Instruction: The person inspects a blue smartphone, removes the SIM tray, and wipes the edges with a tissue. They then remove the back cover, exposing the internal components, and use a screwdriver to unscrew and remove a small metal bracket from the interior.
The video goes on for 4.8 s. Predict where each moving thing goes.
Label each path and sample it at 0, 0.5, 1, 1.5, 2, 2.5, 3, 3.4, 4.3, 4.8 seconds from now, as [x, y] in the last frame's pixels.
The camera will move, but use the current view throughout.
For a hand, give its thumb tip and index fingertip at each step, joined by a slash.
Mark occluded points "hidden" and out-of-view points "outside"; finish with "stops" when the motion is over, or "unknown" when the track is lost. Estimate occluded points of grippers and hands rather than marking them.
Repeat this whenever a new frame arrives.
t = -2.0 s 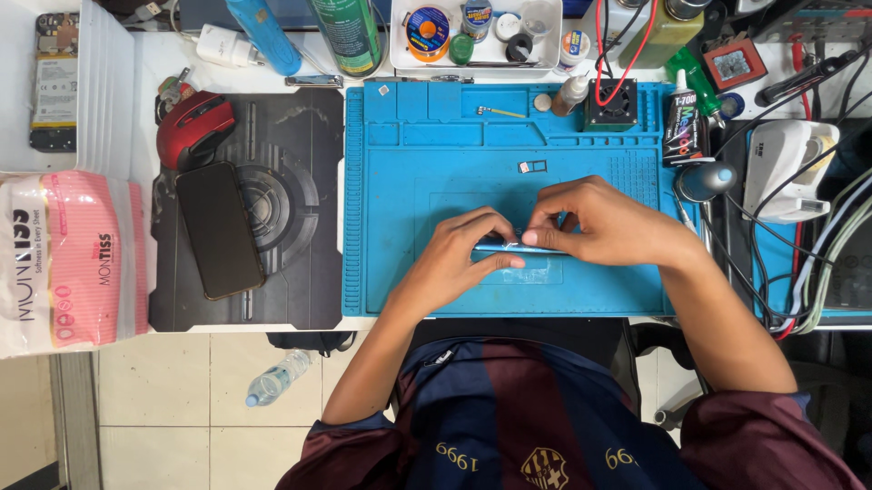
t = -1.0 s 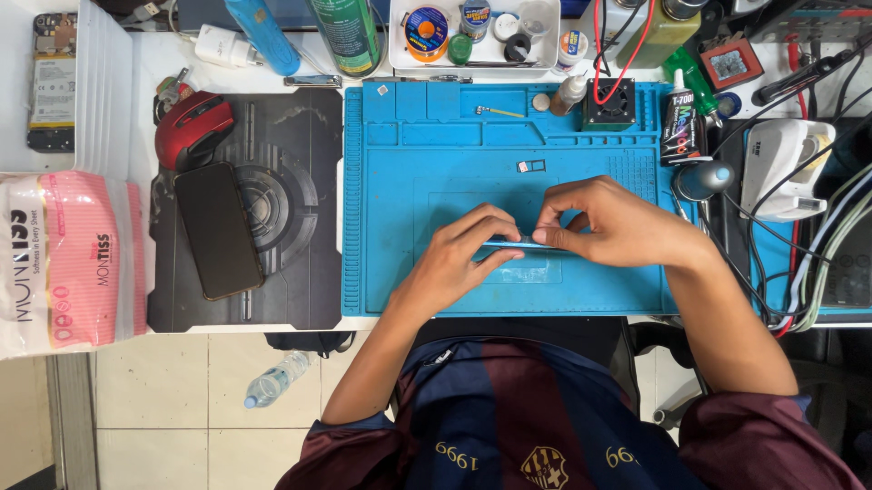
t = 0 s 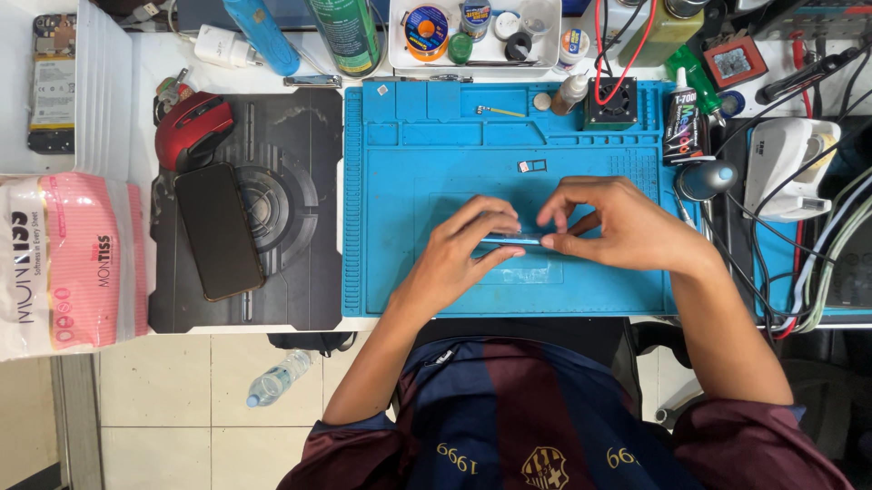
blue smartphone: [531, 242] [530, 243] [532, 239] [544, 232] [490, 221] [509, 230] [508, 241] [550, 250] [542, 245] [544, 239]
white plastic opening pick: hidden hidden hidden hidden [634, 243] [628, 238] hidden hidden [578, 251] [553, 250]
left hand: [520, 254]/[514, 230] [521, 255]/[512, 236] [521, 252]/[511, 229] [508, 233]/[489, 184] [507, 235]/[439, 170] [518, 237]/[476, 210] [489, 252]/[477, 234] [529, 257]/[517, 244] [519, 253]/[503, 237] [517, 249]/[504, 236]
right hand: [546, 248]/[542, 225] [542, 259]/[532, 237] [543, 255]/[534, 232] [569, 248]/[574, 236] [547, 280]/[540, 241] [617, 249]/[625, 222] [621, 239]/[638, 226] [622, 241]/[625, 226] [573, 262]/[578, 252] [552, 261]/[559, 259]

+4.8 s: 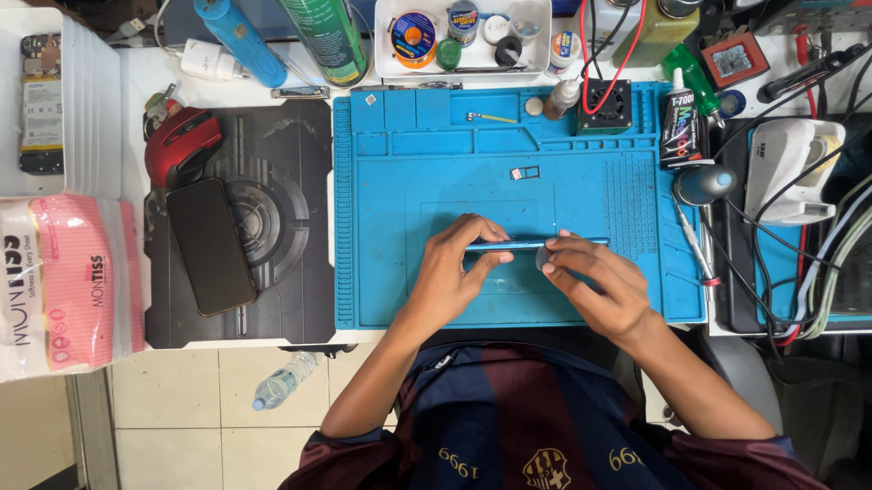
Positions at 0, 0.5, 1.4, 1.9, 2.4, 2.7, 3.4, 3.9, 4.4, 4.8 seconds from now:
blue smartphone: [535, 245] [534, 245] [532, 239] [534, 240] [536, 240] [535, 236] [538, 237] [536, 232] [502, 237] [543, 254]
white plastic opening pick: [542, 257] [536, 257] [515, 255] [503, 253] [494, 252] [489, 251] [481, 252] [510, 245] [542, 236] [587, 255]
left hand: [509, 255]/[495, 242] [509, 256]/[496, 245] [504, 250]/[493, 239] [500, 251]/[493, 236] [495, 252]/[492, 236] [491, 249]/[490, 232] [490, 253]/[489, 236] [492, 244]/[487, 231] [531, 246]/[511, 218] [565, 268]/[552, 239]
right hand: [544, 267]/[550, 265] [537, 260]/[549, 263] [521, 260]/[530, 259] [508, 256]/[517, 253] [502, 251]/[511, 251] [499, 249]/[507, 254] [493, 250]/[501, 253] [490, 234]/[491, 234] [544, 237]/[564, 237] [586, 257]/[616, 259]

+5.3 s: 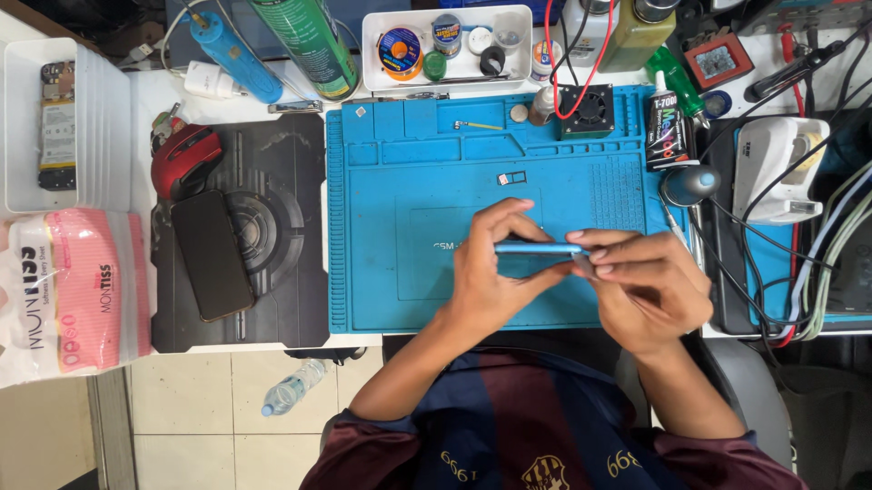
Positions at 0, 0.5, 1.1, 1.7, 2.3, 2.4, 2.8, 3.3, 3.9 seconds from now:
blue smartphone: [538, 250] [556, 252] [534, 247] [547, 257] [461, 293] [465, 296] [491, 264] [486, 246] [485, 263]
blue phone back cover: hidden hidden hidden hidden [463, 290] [467, 294] [492, 263] [487, 245] [505, 232]
left hand: [573, 266]/[529, 202] [591, 253]/[520, 195] [576, 237]/[499, 194] [587, 260]/[523, 205] [462, 336]/[426, 251] [457, 344]/[437, 264] [471, 311]/[463, 239] [455, 289]/[462, 219] [454, 295]/[447, 189]
right hand: [577, 258]/[603, 263] [578, 263]/[585, 262] [551, 264]/[542, 249] [562, 230]/[570, 224] [846, 19]/[849, 1] unknown

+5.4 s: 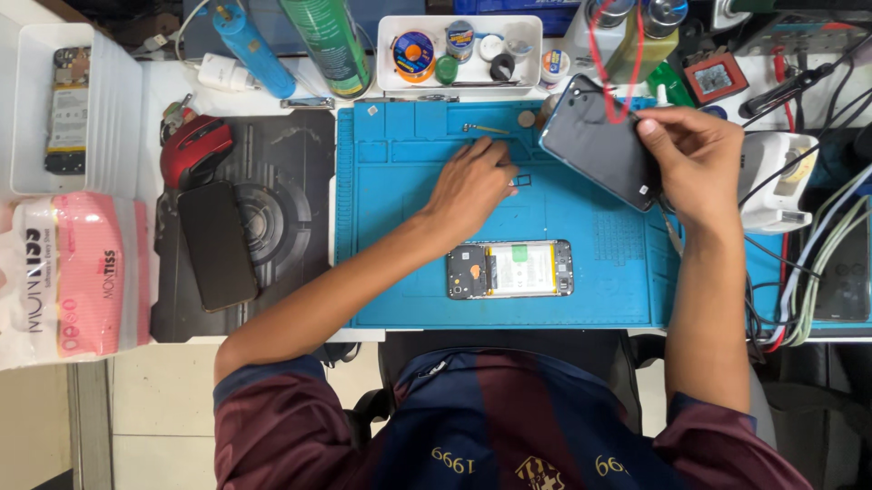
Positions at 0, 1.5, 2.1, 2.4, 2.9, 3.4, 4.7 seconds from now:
blue phone back cover: [602, 143] [502, 198] [500, 194] stops
small SIM card tray: [520, 180] [432, 180] [422, 184] stops
left hand: [512, 195]/[508, 182] [441, 181]/[420, 188] [468, 317]/[450, 236] [459, 302]/[449, 229] [465, 286]/[456, 215] [461, 288]/[465, 227] [467, 289]/[465, 238]
right hand: [640, 126]/[640, 116] [506, 201]/[510, 181] [583, 410]/[544, 395] [614, 441]/[575, 419] [547, 260]/[548, 229] [535, 265]/[533, 232] [506, 199]/[496, 175]

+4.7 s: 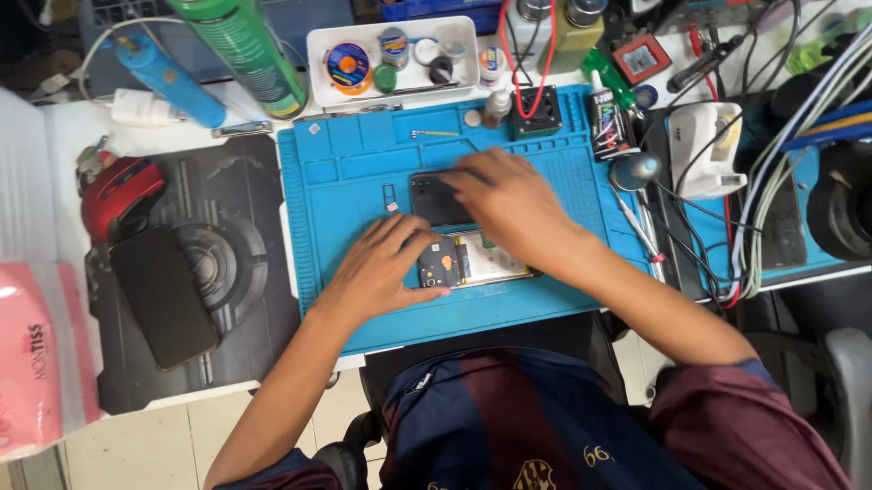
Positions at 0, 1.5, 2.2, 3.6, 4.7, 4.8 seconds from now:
red-capped silver screwdriver: [635, 225] [470, 212] [466, 210] [435, 228] stops
right hand: [468, 199]/[455, 177] [471, 211]/[477, 209] [462, 214]/[472, 181] [442, 227]/[466, 206] [449, 231]/[462, 209] [457, 230]/[454, 209]

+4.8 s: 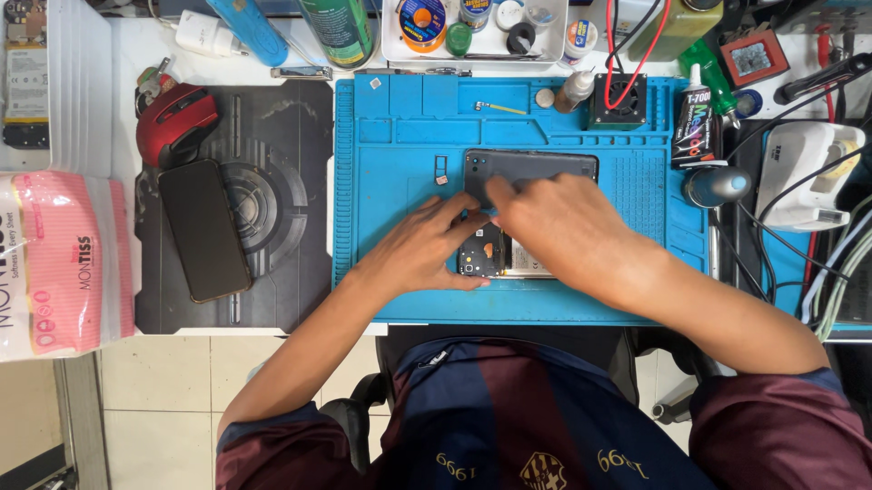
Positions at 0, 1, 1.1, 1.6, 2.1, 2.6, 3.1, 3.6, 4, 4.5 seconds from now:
red-capped silver screwdriver: [493, 215] hidden hidden [496, 219] [497, 216] [499, 218] [500, 221] [514, 221] [519, 217] [526, 213]
left hand: [479, 285]/[485, 220] [478, 285]/[482, 221] [478, 286]/[483, 222] [479, 287]/[486, 221] [479, 286]/[481, 226] [483, 292]/[482, 224] [481, 236]/[489, 226] stops
right hand: [508, 220]/[509, 196] [499, 223]/[488, 194] [505, 231]/[483, 201] [510, 218]/[491, 196] [493, 222]/[502, 193] [492, 218]/[507, 197] [520, 213]/[511, 205] [518, 224]/[521, 211] [520, 222]/[527, 211] [520, 218]/[531, 208]

